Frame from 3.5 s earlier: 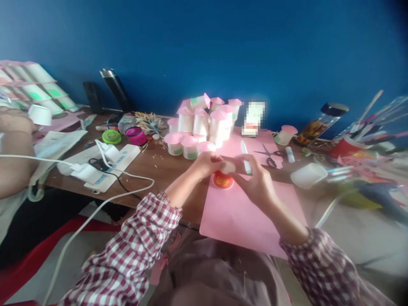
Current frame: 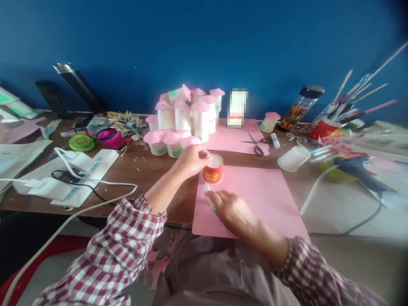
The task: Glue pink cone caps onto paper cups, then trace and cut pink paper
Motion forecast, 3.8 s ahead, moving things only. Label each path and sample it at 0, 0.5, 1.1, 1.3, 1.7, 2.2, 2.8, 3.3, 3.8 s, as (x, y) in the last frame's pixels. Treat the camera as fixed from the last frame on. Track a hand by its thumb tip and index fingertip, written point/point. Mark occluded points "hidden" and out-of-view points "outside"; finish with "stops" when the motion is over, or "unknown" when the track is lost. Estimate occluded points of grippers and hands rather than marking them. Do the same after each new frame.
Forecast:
red paper cup: (213, 169) (213, 169) (213, 169) (213, 168) (214, 168) (206, 148) (256, 180) (259, 176) (238, 171)
white marker pen with green end: (210, 198) (221, 197) (230, 197) (234, 192) (253, 180) (251, 181) (299, 170) (292, 164) (261, 155)
left hand: (212, 157)/(209, 158) (213, 157)/(209, 158) (213, 157)/(209, 157) (213, 157)/(208, 157) (213, 157)/(209, 158) (198, 134)/(196, 135) (249, 166)/(248, 166) (241, 226)/(239, 209) (226, 220)/(230, 207)
right hand: (214, 201)/(208, 198) (221, 200)/(217, 195) (228, 197)/(223, 191) (234, 193)/(230, 187) (256, 194)/(243, 182) (253, 195)/(241, 185) (257, 197)/(275, 177) (262, 183)/(272, 164) (240, 175)/(246, 157)

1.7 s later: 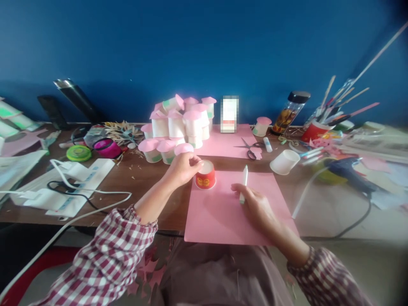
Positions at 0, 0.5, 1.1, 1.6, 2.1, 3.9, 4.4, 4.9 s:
red paper cup: (205, 174) (196, 155) (241, 185) (247, 180) (228, 176) (225, 173) (227, 174) (229, 176)
white marker pen with green end: (244, 184) (242, 185) (281, 174) (277, 168) (249, 161) (245, 161) (247, 165) (248, 166)
left hand: (204, 164)/(201, 164) (187, 143)/(186, 143) (233, 172)/(234, 172) (231, 231)/(230, 214) (218, 226)/(222, 213) (237, 212)/(234, 213) unknown
right hand: (247, 198)/(233, 187) (244, 200)/(232, 190) (243, 202)/(258, 182) (250, 188)/(259, 169) (231, 180)/(235, 162) (230, 178)/(234, 160) (232, 179)/(236, 162) (233, 180)/(234, 166)

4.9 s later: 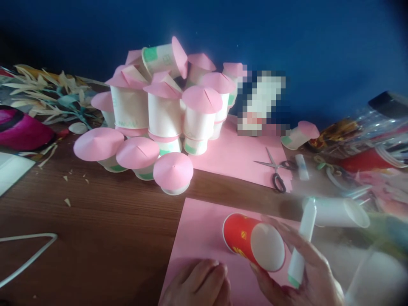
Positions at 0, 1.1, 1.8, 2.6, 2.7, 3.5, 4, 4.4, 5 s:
red paper cup: (252, 241) (254, 244) (261, 251) (270, 254) (269, 253) (250, 249) stops
white marker pen with green end: (302, 242) (301, 235) (304, 236) (302, 234) (301, 233) (242, 225) (211, 221) stops
left hand: (223, 282)/(228, 280) outside/(237, 300) (252, 261)/(250, 224) (261, 281)/(283, 267) (259, 280)/(282, 266) (253, 293)/(271, 258) (256, 293)/(272, 256) (255, 293)/(271, 256) (252, 294)/(271, 256)
right hand: (260, 254)/(266, 223) (263, 255)/(274, 224) (264, 267)/(275, 234) (266, 264)/(276, 231) (266, 264)/(277, 231) unknown

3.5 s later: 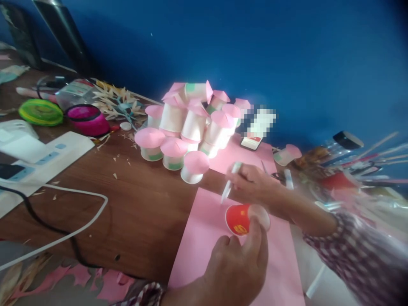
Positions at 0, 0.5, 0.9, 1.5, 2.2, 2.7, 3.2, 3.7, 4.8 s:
red paper cup: (246, 219) (245, 220) (245, 221) (246, 220) (247, 218) (248, 217) (250, 217) (258, 220) (259, 223)
white marker pen with green end: (242, 200) (222, 195) (221, 199) (220, 198) (226, 189) (237, 185) (252, 187) (277, 204) (288, 247)

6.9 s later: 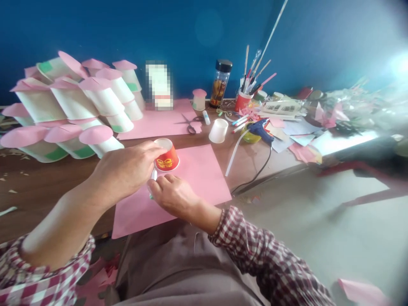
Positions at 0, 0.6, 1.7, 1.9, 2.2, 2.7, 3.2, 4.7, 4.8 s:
red paper cup: (165, 155) (167, 155) (167, 155) (167, 154) (167, 154) (166, 154) (164, 151) (185, 149) (184, 149)
white marker pen with green end: (153, 184) (154, 182) (172, 180) (178, 177) (187, 166) (195, 153) (205, 167) (196, 127) (195, 128)
right hand: (155, 188)/(155, 189) (156, 187)/(157, 188) (175, 187)/(170, 180) (182, 184)/(175, 176) (191, 171)/(186, 166) (197, 155)/(194, 153) (208, 179)/(195, 172) (190, 153)/(188, 133) (188, 154)/(187, 134)

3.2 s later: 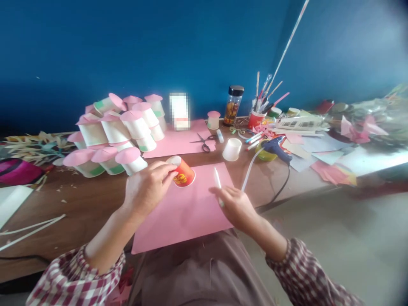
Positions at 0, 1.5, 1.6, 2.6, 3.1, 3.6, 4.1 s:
red paper cup: (182, 172) (200, 169) stops
white marker pen with green end: (219, 187) (211, 148) (210, 149) (207, 152) (209, 154) (211, 155) (212, 156)
left hand: (172, 171)/(175, 167) (201, 211)/(205, 212) (201, 212)/(206, 212) (222, 219)/(216, 222) (191, 198)/(195, 195) unknown
right hand: (222, 199)/(210, 191) (205, 173)/(203, 154) (203, 174)/(202, 155) (200, 175)/(199, 158) (201, 173)/(201, 159) (204, 173)/(203, 161) (204, 175)/(203, 162)

